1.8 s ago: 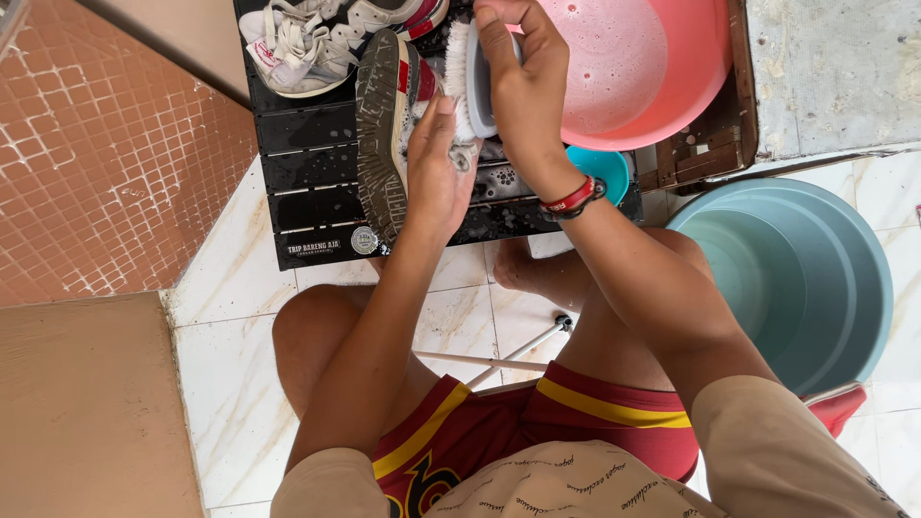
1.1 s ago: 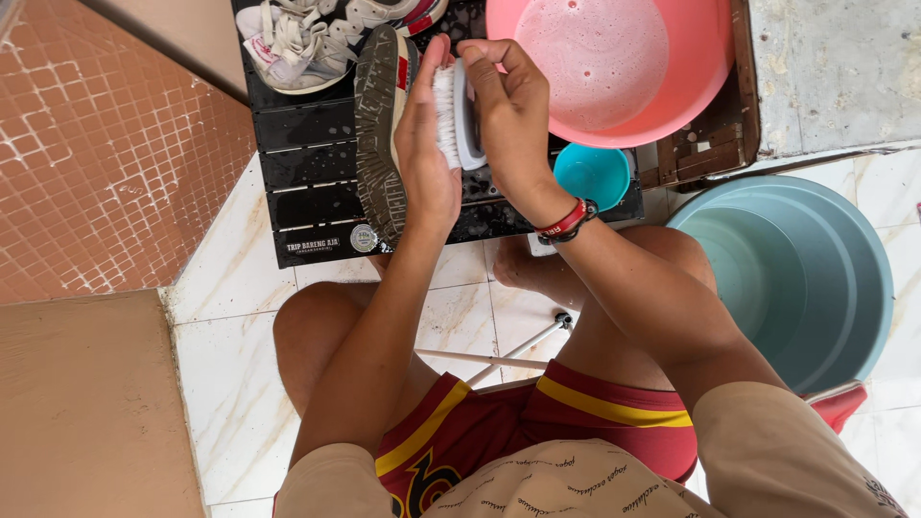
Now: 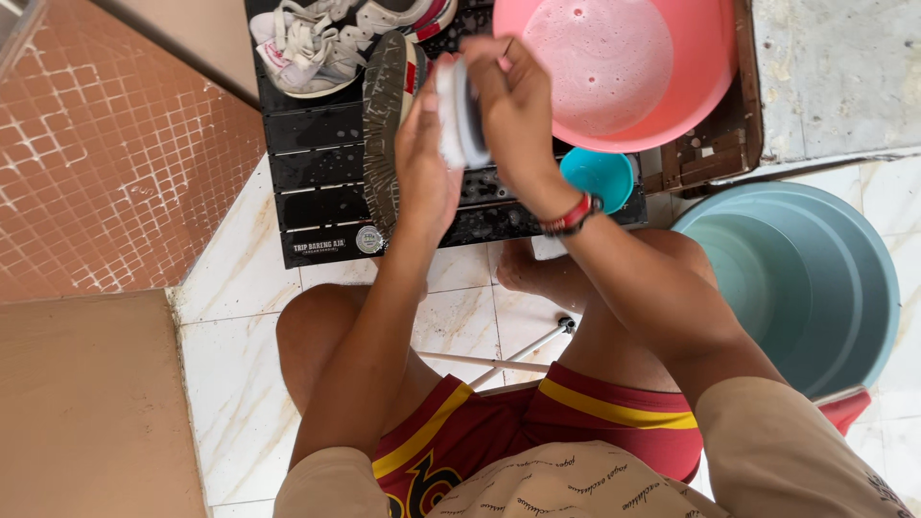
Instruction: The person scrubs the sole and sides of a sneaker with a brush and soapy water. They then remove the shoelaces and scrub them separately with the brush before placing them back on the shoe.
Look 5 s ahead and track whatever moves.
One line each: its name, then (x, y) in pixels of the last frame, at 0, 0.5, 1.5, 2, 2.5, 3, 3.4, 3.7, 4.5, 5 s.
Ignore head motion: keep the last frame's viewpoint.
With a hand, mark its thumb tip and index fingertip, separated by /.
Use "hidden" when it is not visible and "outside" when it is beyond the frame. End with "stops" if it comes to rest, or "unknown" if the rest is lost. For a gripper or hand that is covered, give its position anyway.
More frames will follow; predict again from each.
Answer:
scrub brush with light blue handle: (460, 112) (471, 105) (466, 120) (455, 158) (448, 153) (452, 140) (478, 87) (483, 110) (487, 91) (577, 36)
bunch of white shoelaces: hidden hidden hidden (426, 80) (421, 77) (429, 146) (444, 121) (427, 105) (454, 97) (438, 105)
left hand: (433, 97)/(441, 62) (439, 96)/(451, 62) (432, 92)/(436, 54) (408, 79)/(416, 41) (411, 78)/(425, 41) (410, 82)/(423, 47) (448, 117)/(448, 68) (422, 94)/(424, 61) (466, 108)/(450, 64) (437, 96)/(429, 73)
right hand: (473, 52)/(464, 56) (480, 46)/(470, 54) (475, 69)/(461, 70) (451, 89)/(443, 103) (448, 85)/(438, 92) (455, 78)/(445, 86) (498, 25)/(488, 31) (488, 39)/(481, 49) (501, 25)/(495, 36) (556, 40)/(571, 16)

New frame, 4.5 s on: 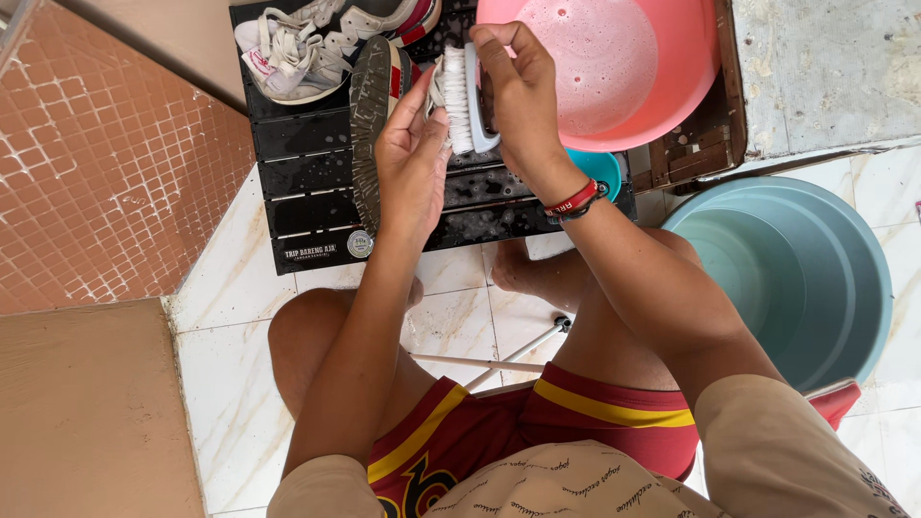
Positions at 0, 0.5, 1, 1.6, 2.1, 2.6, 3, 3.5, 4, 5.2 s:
scrub brush with light blue handle: (468, 98) (559, 40) (545, 76) (442, 103) (453, 86) (428, 128) (439, 141) (455, 87) (457, 89) (438, 140)
bunch of white shoelaces: (436, 104) (422, 113) (409, 121) (406, 109) (425, 119) (411, 103) (398, 86) (422, 115) (422, 95) (403, 74)
left hand: (449, 115)/(432, 72) (420, 104)/(411, 81) (393, 93)/(405, 68) (422, 106)/(420, 75) (434, 112)/(434, 93) (401, 111)/(385, 74) (397, 95)/(368, 44) (426, 110)/(414, 61) (432, 108)/(412, 47) (409, 94)/(391, 36)
right hand: (479, 33)/(474, 43) (538, 45)/(552, 21) (530, 88)/(547, 72) (436, 79)/(437, 43) (440, 65)/(451, 28) (415, 102)/(420, 78) (430, 104)/(435, 88) (447, 61)/(458, 47) (450, 62)/(461, 51) (440, 97)/(442, 81)

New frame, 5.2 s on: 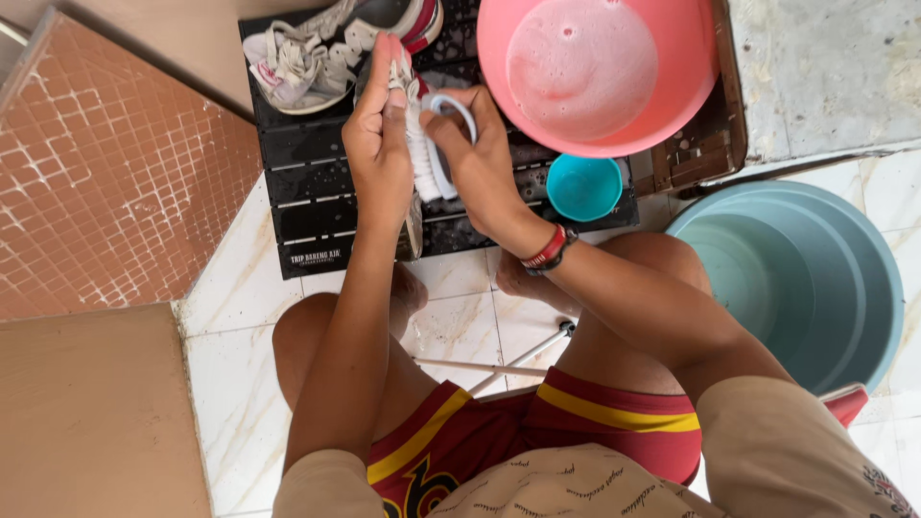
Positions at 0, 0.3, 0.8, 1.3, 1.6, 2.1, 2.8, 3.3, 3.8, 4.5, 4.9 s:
scrub brush with light blue handle: (436, 145) (443, 130) (432, 141) (435, 125) (552, 63) (541, 60) (436, 117) (430, 148) (441, 108) (456, 168) (456, 185)
bunch of white shoelaces: (401, 81) (415, 81) (401, 87) (374, 105) (380, 124) (396, 126) (395, 99) (390, 110) (406, 109) (362, 106) (367, 112)
left hand: (408, 100)/(390, 45) (417, 103)/(403, 51) (399, 101)/(387, 45) (351, 94)/(345, 55) (350, 80)/(369, 71) (373, 96)/(393, 66) (415, 126)/(354, 40) (393, 118)/(360, 36) (419, 124)/(395, 44) (313, 88)/(330, 39) (353, 80)/(334, 41)
right hand: (438, 103)/(440, 87) (444, 96)/(453, 85) (421, 112)/(432, 87) (418, 107)/(423, 81) (531, 53)/(547, 40) (524, 34)/(544, 28) (430, 82)/(443, 73) (416, 113)/(431, 101) (428, 79)/(439, 68) (438, 161)/(421, 126) (434, 194)/(405, 149)

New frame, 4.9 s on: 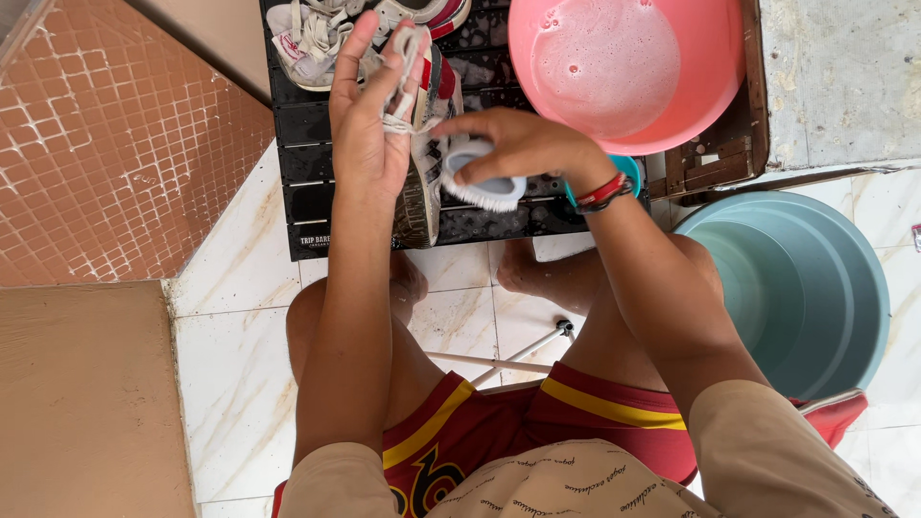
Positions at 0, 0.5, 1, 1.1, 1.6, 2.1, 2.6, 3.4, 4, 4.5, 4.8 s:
scrub brush with light blue handle: (484, 176) (504, 145) (538, 116) (525, 141) (505, 155) (526, 127) (532, 116) (522, 128) (598, 91) (561, 48) (471, 109)
bunch of white shoelaces: (401, 95) (440, 120) (444, 114) (444, 112) (423, 108) (455, 115) (452, 87) (389, 99) (404, 115) (405, 111) (450, 142)
left hand: (393, 60)/(374, 20) (431, 66)/(452, 46) (467, 107)/(449, 35) (463, 107)/(445, 32) (426, 113)/(434, 34) (443, 63)/(470, 77) (447, 68)/(459, 95) (380, 51)/(378, 60) (356, 46)/(397, 22) (359, 45)/(406, 7) (409, 61)/(447, 11)
right hand: (463, 182)/(433, 136) (485, 150)/(452, 86) (522, 124)/(493, 93) (507, 139)/(478, 113) (486, 156)/(450, 124) (518, 117)/(461, 65) (522, 99)/(474, 54) (512, 114)/(480, 92) (574, 104)/(606, 77) (556, 24)/outside (460, 109)/(479, 60)

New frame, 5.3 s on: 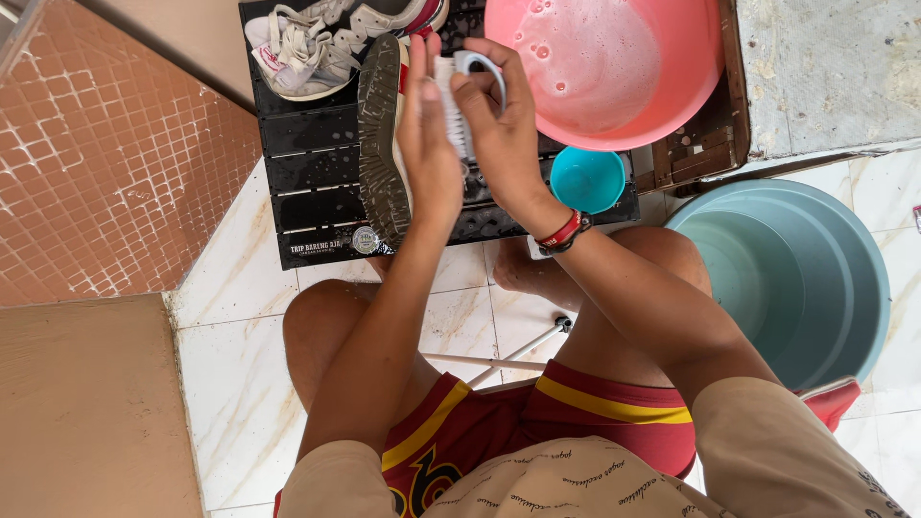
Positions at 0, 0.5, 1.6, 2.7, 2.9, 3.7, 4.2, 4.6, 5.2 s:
scrub brush with light blue handle: (463, 104) (451, 87) (444, 115) (453, 75) (435, 130) (423, 136) (418, 137) (418, 137) (434, 100)
bunch of white shoelaces: hidden hidden hidden (439, 138) (409, 91) (389, 88) (381, 87) (378, 96) hidden
left hand: (424, 85)/(413, 38) (412, 79)/(416, 40) (403, 81)/(418, 48) (413, 89)/(427, 59) (400, 78)/(415, 38) (367, 70)/(387, 28) (363, 72)/(384, 29) (358, 70)/(381, 29) (393, 86)/(417, 56)
right hand: (455, 81)/(464, 50) (437, 69)/(452, 34) (424, 86)/(433, 56) (437, 55)/(448, 24) (415, 109)/(426, 78) (402, 122)/(413, 89) (396, 120)/(402, 91) (400, 120)/(407, 91) (413, 84)/(424, 55)

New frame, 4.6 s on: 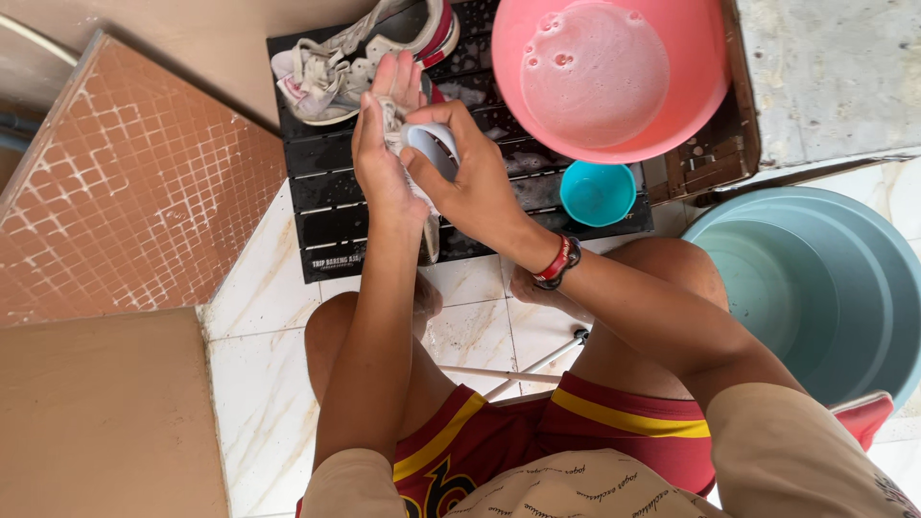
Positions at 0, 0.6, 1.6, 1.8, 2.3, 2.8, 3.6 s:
scrub brush with light blue handle: (427, 158) (441, 124) (582, 45) (578, 75) (485, 101) (453, 137) (455, 114)
bunch of white shoelaces: (391, 121) hidden (417, 136) (420, 134) (409, 131) (418, 107) hidden
left hand: (372, 99)/(394, 60) (405, 111)/(429, 83) (379, 98)/(421, 64) (391, 94)/(416, 50) (372, 92)/(402, 88) (401, 105)/(421, 87) (408, 107)/(438, 82)
right hand: (410, 143)/(417, 117) (422, 110)/(431, 84) (561, 64)/(583, 21) (562, 99)/(580, 58) (472, 91)/(481, 53) (438, 125)/(444, 92) (446, 97)/(453, 70)

